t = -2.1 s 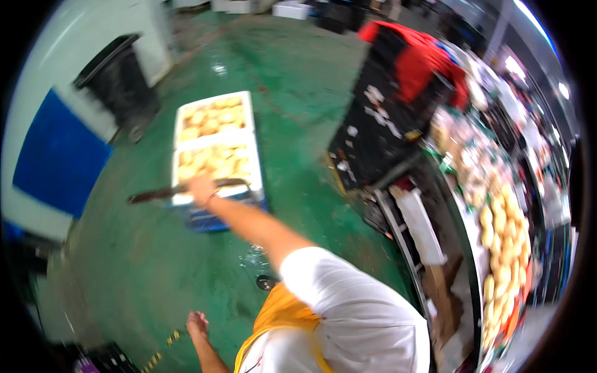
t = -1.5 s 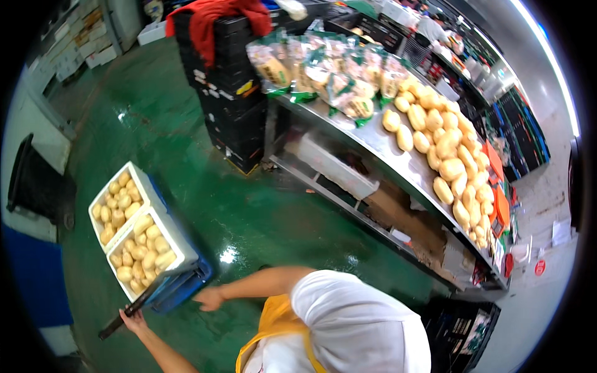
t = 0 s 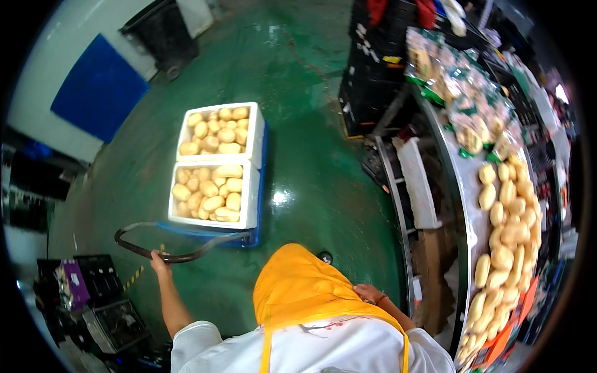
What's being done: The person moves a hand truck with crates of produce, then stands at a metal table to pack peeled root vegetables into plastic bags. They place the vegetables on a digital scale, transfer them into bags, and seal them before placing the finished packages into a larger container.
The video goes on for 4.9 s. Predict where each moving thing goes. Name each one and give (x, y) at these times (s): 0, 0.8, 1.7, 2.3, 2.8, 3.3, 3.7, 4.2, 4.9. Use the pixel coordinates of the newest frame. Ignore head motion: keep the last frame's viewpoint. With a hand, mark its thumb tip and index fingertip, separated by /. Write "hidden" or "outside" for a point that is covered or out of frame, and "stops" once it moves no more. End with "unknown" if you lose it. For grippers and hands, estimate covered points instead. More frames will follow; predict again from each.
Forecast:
blue hand truck loaded with white produce crates: (217, 175) (218, 194) hidden hidden hidden hidden (191, 159) stops
left hand: (155, 249)/(158, 251) (160, 253)/(153, 264) (275, 1)/(286, 6) (322, 2)/(322, 5) (352, 2)/(351, 2) (428, 23)/(427, 25) (462, 46)/(461, 46) (483, 64)/(483, 67) (496, 85)/(495, 84)
right hand: (353, 288)/(354, 293) (341, 172)/(344, 174) (285, 10)/(280, 18) outside (389, 34)/(390, 38) (416, 45)/(411, 45) (452, 43)/(450, 44) (463, 56)/(461, 57) (482, 80)/(480, 82)

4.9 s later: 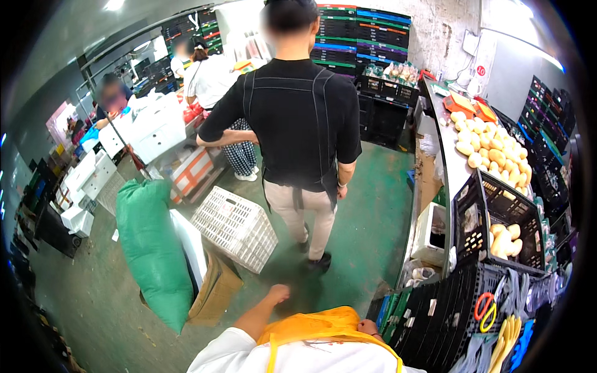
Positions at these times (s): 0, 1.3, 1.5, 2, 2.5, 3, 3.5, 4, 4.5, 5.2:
left hand: (288, 291)/(288, 292) (353, 159)/(354, 161) (367, 153)/(367, 155) (378, 135)/(379, 136) (394, 121)/(394, 123) (422, 101)/(422, 103) (441, 102)/(443, 99) (441, 99)/(440, 99) (438, 99)/(437, 99) (435, 97)/(438, 97)
right hand: (359, 324)/(359, 325) (402, 186)/(401, 188) (404, 169)/(403, 171) (415, 151)/(414, 153) (419, 133)/(420, 142) (406, 143)/(405, 149) (429, 117)/(423, 118) (444, 119)/(444, 123) (450, 124)/(452, 128) (494, 106)/(496, 108)

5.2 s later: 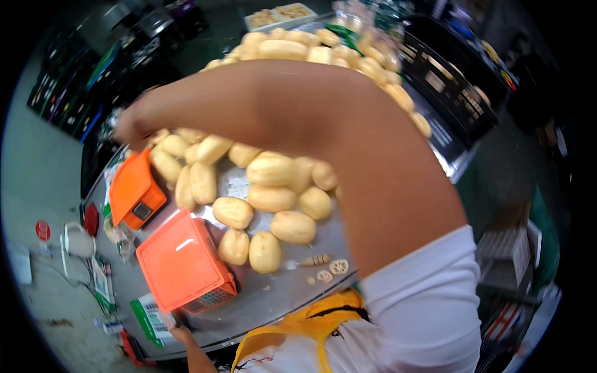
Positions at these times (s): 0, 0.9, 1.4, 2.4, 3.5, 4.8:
large peeled lotus root: (283, 50) (272, 50) (208, 183) (162, 264) stops
left hand: (180, 327)/(172, 321) (182, 328)/(179, 325) (184, 321)/(181, 319) (192, 318)/(182, 316) (190, 323)/(179, 319) (180, 319)/(175, 315)
right hand: (147, 147)/(145, 140) (277, 61)/(277, 49) (219, 165)/(208, 185) (166, 264)/(163, 227) (286, 199)/(278, 185) (346, 130)/(344, 115)

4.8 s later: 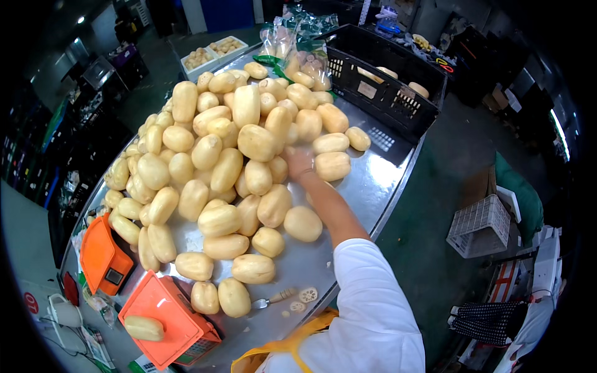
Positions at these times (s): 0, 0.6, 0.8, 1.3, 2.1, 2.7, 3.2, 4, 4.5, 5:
large peeled lotus root: (145, 328) (145, 328) (145, 328) (145, 328) (145, 328) (145, 328) (144, 327) outside outside outside
small peeled lotus root: hidden (320, 171) (311, 181) (163, 300) (156, 309) stops
left hand: outside/(176, 372) outside outside outside outside outside/(183, 372) outside outside outside outside
right hand: (283, 161)/(278, 147) (330, 161)/(313, 170) (311, 188)/(315, 166) (177, 303)/(159, 277) (206, 296)/(199, 275) (186, 324)/(171, 312) (164, 329)/(137, 319) outside outside outside

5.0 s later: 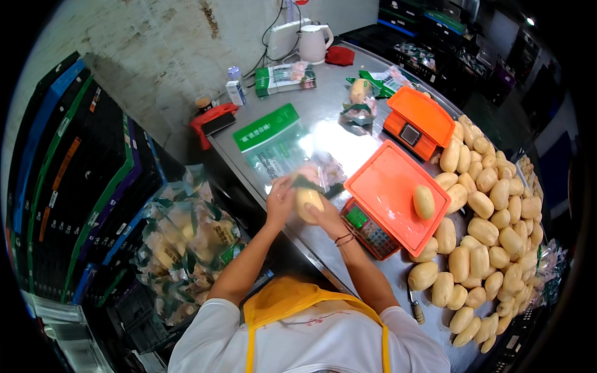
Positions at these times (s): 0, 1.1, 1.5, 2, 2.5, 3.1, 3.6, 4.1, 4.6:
large peeled lotus root: (309, 201) (300, 158) (297, 161) (279, 168) (273, 180) (263, 178) stops
small peeled lotus root: (424, 201) (424, 201) (424, 201) (424, 201) (424, 201) (424, 201) (424, 201) (429, 206) (310, 223)
clear plastic bag with green print: (282, 154) (294, 157) (292, 160) (288, 171) (287, 179) (281, 182) (293, 176) (285, 176) (287, 174)
left hand: (296, 191)/(297, 181) (315, 196)/(320, 185) (300, 196)/(302, 185) (314, 177)/(313, 167) (319, 172)/(318, 173) (302, 180)/(302, 178) (300, 195)/(294, 176) (303, 212)/(294, 192) (300, 211)/(296, 205)
right hand: (306, 207)/(309, 196) (313, 167)/(314, 157) (309, 172)/(312, 161) (306, 189)/(307, 176) (301, 196)/(300, 185) (281, 206)/(279, 198) (344, 221)/(344, 213) (422, 218)/(435, 201) (312, 228)/(313, 218)

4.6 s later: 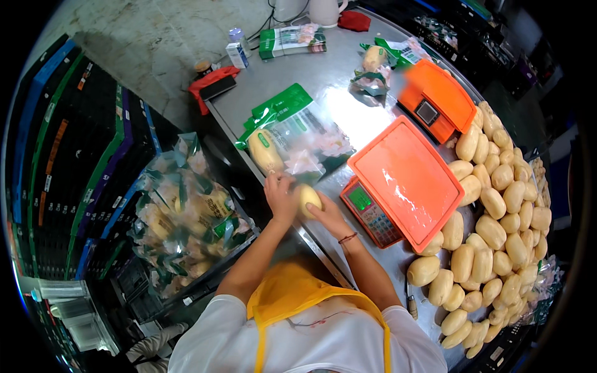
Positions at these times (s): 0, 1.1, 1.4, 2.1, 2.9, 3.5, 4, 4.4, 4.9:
large peeled lotus root: (265, 152) (265, 152) (265, 152) (216, 157) (186, 245) (196, 234) hidden hidden hidden
small peeled lotus root: (308, 200) (282, 143) (281, 140) (229, 135) hidden hidden hidden hidden hidden
clear plastic bag with green print: (282, 146) (276, 151) (274, 149) (208, 143) (171, 236) (183, 230) (190, 220) stops
left hand: (296, 187)/(293, 180) (310, 177)/(306, 175) (306, 172)/(302, 171) (161, 109)/(164, 112) (135, 227)/(137, 225) (154, 231)/(158, 225) (204, 240)/(184, 233) (206, 243)/(188, 239) (201, 241)/(184, 235)
right hand: (309, 206)/(312, 194) (287, 162)/(284, 159) (283, 161)/(280, 157) (268, 184)/(270, 144) (174, 250)/(174, 229) (186, 230)/(188, 225) (185, 237)/(183, 223) (189, 219)/(182, 205) (204, 238)/(198, 228)

